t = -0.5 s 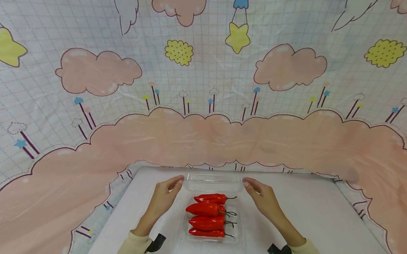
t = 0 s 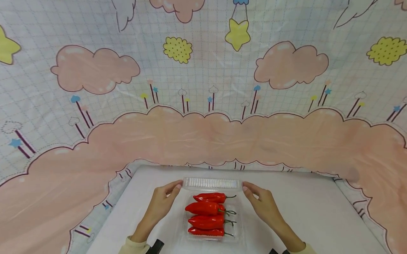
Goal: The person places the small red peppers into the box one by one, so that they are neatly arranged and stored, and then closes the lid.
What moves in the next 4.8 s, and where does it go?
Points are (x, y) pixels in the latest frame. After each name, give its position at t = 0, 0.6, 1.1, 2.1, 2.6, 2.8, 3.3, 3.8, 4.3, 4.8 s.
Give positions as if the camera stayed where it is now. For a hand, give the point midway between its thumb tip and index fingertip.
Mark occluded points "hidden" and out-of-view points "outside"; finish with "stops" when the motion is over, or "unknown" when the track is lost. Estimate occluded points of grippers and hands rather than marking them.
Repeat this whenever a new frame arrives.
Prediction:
clear plastic clamshell box of red peppers: (212, 210) (212, 208) (215, 202) (217, 198) stops
left hand: (177, 184) (180, 187) (183, 191) (186, 198) (186, 201) (186, 203) (186, 205) stops
right hand: (238, 185) (239, 189) (239, 192) (239, 200) (239, 204) (238, 205) (238, 208) stops

